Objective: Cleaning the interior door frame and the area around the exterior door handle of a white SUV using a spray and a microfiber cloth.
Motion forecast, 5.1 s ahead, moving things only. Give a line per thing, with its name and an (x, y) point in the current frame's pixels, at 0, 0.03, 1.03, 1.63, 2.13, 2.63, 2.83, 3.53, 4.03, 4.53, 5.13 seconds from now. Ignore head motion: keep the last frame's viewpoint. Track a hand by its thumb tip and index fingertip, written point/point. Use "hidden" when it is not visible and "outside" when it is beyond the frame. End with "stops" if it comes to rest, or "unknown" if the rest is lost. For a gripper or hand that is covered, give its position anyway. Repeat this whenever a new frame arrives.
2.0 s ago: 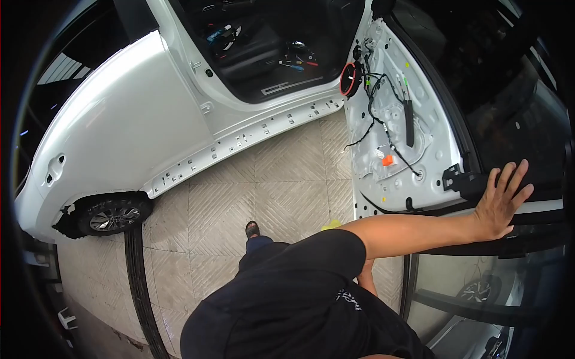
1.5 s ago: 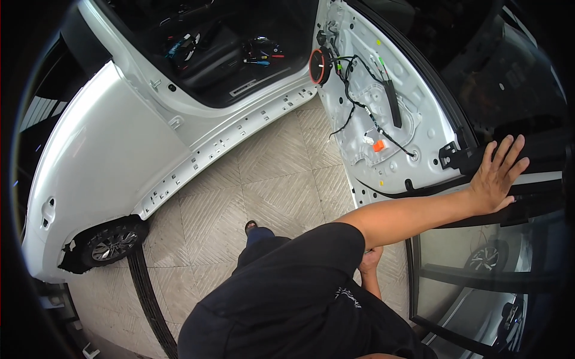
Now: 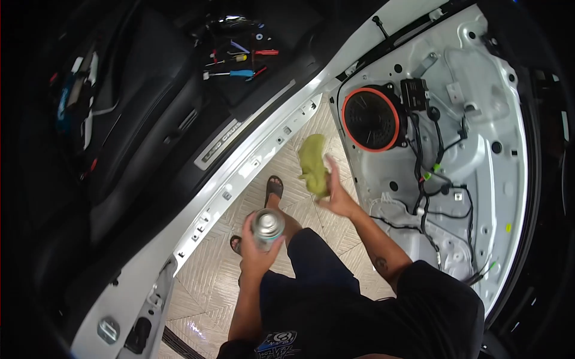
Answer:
yellow-green microfiber cloth: (314, 165) (310, 168) (336, 93) (324, 111) (334, 109) (351, 177) (341, 150) (354, 202) (353, 192) (363, 244) (367, 257)
teal and silver spray can: (267, 228) (278, 218) (337, 200) (333, 213) (334, 228) (349, 259) (357, 258) (362, 275) (363, 301) (375, 306) (389, 311)
left hand: (276, 240)/(248, 216) (287, 231)/(261, 205) (340, 94)/(342, 92) (331, 113)/(333, 114) (328, 100)/(332, 101) (352, 170)/(353, 171) (342, 142)/(344, 144) (358, 196)/(359, 198) (358, 190)/(358, 192) (367, 233)/(367, 232) (368, 255)/(369, 253)
right hand: (316, 192)/(320, 166) (314, 201)/(315, 172) (328, 213)/(329, 191) (326, 226)/(324, 205) (328, 238)/(327, 220) (341, 270)/(342, 251) (346, 269)/(349, 248) (351, 285)/(356, 266) (351, 307)/(361, 291) (367, 313)/(372, 299) (381, 317)/(385, 305)

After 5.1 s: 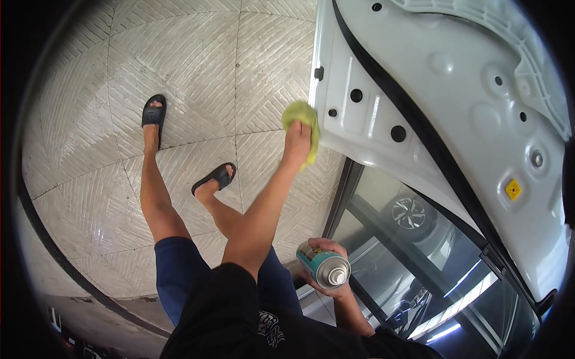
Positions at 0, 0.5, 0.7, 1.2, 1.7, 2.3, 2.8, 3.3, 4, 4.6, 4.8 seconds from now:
yellow-green microfiber cloth: (301, 126) (301, 109) (314, 148) (318, 138) (352, 155) (439, 179) (531, 313) hidden (353, 118) (167, 251) (99, 274)
teal and silver spray can: (324, 266) (325, 269) (324, 281) (354, 289) (354, 292) (372, 313) (406, 330) (406, 326) (358, 307) (387, 295) outside
left hand: (305, 120)/(307, 120) (304, 100)/(307, 105) (299, 127)/(307, 123) (303, 124)/(311, 112) (322, 128)/(331, 115) (447, 150)/(461, 149) unknown
right hand: (300, 277)/(319, 247) (299, 278)/(322, 250) (301, 287)/(325, 261) (329, 295)/(361, 275) (332, 295)/(361, 277) (352, 315)/(382, 302) (390, 328)/(420, 324) (395, 324)/(419, 318) (348, 306)/(372, 294) (358, 304)/(397, 284) outside

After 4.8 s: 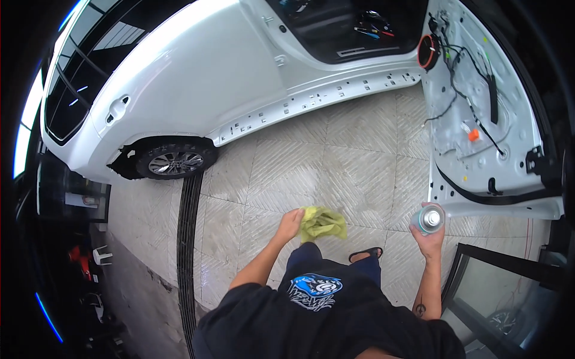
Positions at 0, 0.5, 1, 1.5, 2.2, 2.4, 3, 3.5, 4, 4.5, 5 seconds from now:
yellow-green microfiber cloth: (322, 223) (250, 174) (275, 105) (310, 90) (315, 82) (354, 79) (387, 71) (412, 66) (429, 55) (395, 70) (395, 81)
teal and silver spray can: (429, 219) (317, 165) (353, 124) (379, 122) (372, 103) (381, 102) (405, 105) (407, 103) (408, 105) (411, 107) (406, 112)
left hand: (303, 210)/(305, 215) (226, 164)/(233, 158) (283, 112)/(282, 106) (323, 90)/(320, 85) (318, 87)/(321, 83) (353, 85)/(356, 82) (389, 76)/(394, 73) (411, 71)/(415, 67) (428, 63)/(430, 60) (400, 71)/(401, 72) (396, 82)/(401, 78)
right hand: (411, 229)/(427, 206) (307, 184)/(315, 149) (344, 135)/(350, 113) (369, 128)/(376, 117) (364, 106)/(371, 99) (374, 104)/(380, 98) (397, 106)/(405, 101) (402, 106)/(408, 100) (401, 109)/(406, 101) (403, 108)/(410, 104) (400, 114)/(407, 109)

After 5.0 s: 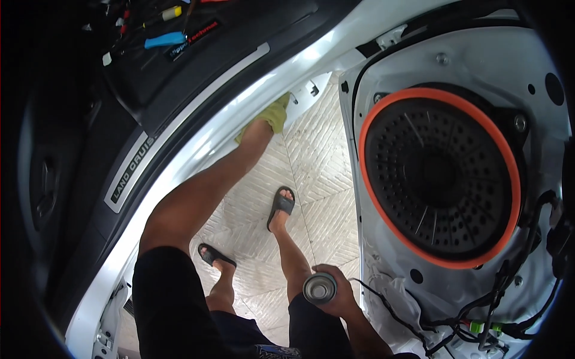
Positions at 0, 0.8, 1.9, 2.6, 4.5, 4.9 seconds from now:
yellow-green microfiber cloth: (270, 116) (319, 85) (311, 92) (302, 99) (151, 259) (153, 241)
teal and silver spray can: (319, 288) (331, 283) (319, 282) (309, 297) (236, 306) (224, 323)
left hand: (274, 117)/(284, 102) (319, 90)/(324, 80) (312, 100)/(317, 90) (316, 102)/(316, 94) (136, 259)/(136, 250) (137, 261)/(137, 253)
right hand: (307, 296)/(318, 269) (317, 290)/(329, 261) (312, 287)/(318, 259) (303, 304)/(307, 274) (241, 315)/(217, 289) (231, 330)/(203, 301)

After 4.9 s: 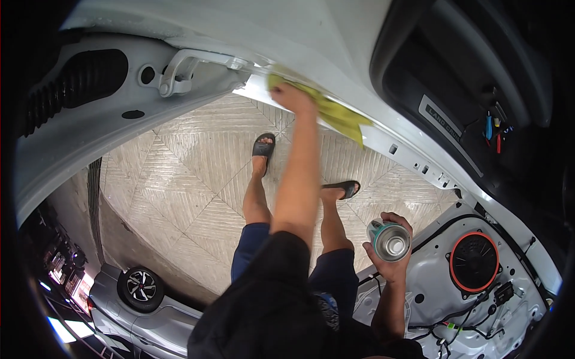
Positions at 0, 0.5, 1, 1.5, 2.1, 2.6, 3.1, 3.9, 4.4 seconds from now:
yellow-green microfiber cloth: (319, 105) (296, 99) (336, 117) (382, 118) (465, 178) (444, 200) (443, 163) (191, 199) (145, 311)
teal and silver spray can: (389, 241) (395, 252) (395, 256) (409, 261) (403, 263) (383, 264) (377, 259) (289, 340) (163, 331)
left hand: (274, 84)/(277, 80) (260, 68)/(269, 67) (352, 111)/(347, 104) (394, 135)/(391, 117) (466, 190)/(468, 191) (455, 202)/(460, 209) (434, 167)/(443, 172) (191, 200)/(185, 181) (162, 316)/(152, 309)
right hand: (363, 246)/(392, 215) (373, 255)/(398, 229) (376, 261)/(398, 237) (399, 257)/(419, 243) (394, 261)/(414, 253) (374, 264)/(392, 253) (367, 259)/(388, 248) (275, 340)/(309, 340) (159, 342)/(159, 353)

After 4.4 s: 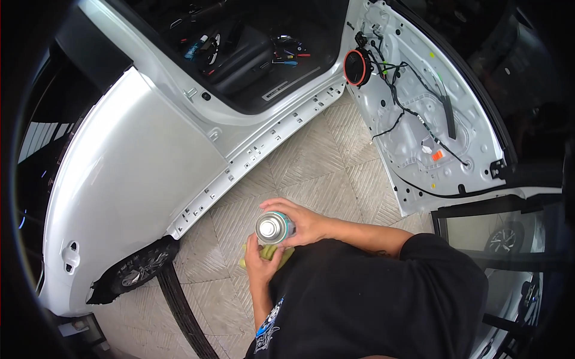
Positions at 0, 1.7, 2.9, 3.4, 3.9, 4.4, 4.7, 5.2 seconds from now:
yellow-green microfiber cloth: (268, 255) (144, 319) (137, 340) (124, 325) (110, 306) (110, 311) (109, 291) (120, 300)
teal and silver spray can: (274, 228) (132, 308) (128, 322) (122, 319) (96, 304) (98, 303) (118, 295) (129, 303)
left hand: (281, 246)/(263, 231) (140, 311)/(131, 305) (135, 326)/(128, 320) (126, 319)/(120, 315) (110, 304)/(103, 296) (86, 289)/(81, 274) (80, 264)/(75, 256) (80, 258)/(79, 248)
right hand: (282, 245)/(265, 212) (89, 273)/(84, 264) (80, 245)/(77, 237) (86, 264)/(84, 262) (86, 312)/(79, 298) (97, 309)/(88, 286) (116, 300)/(112, 282) (130, 310)/(123, 293)

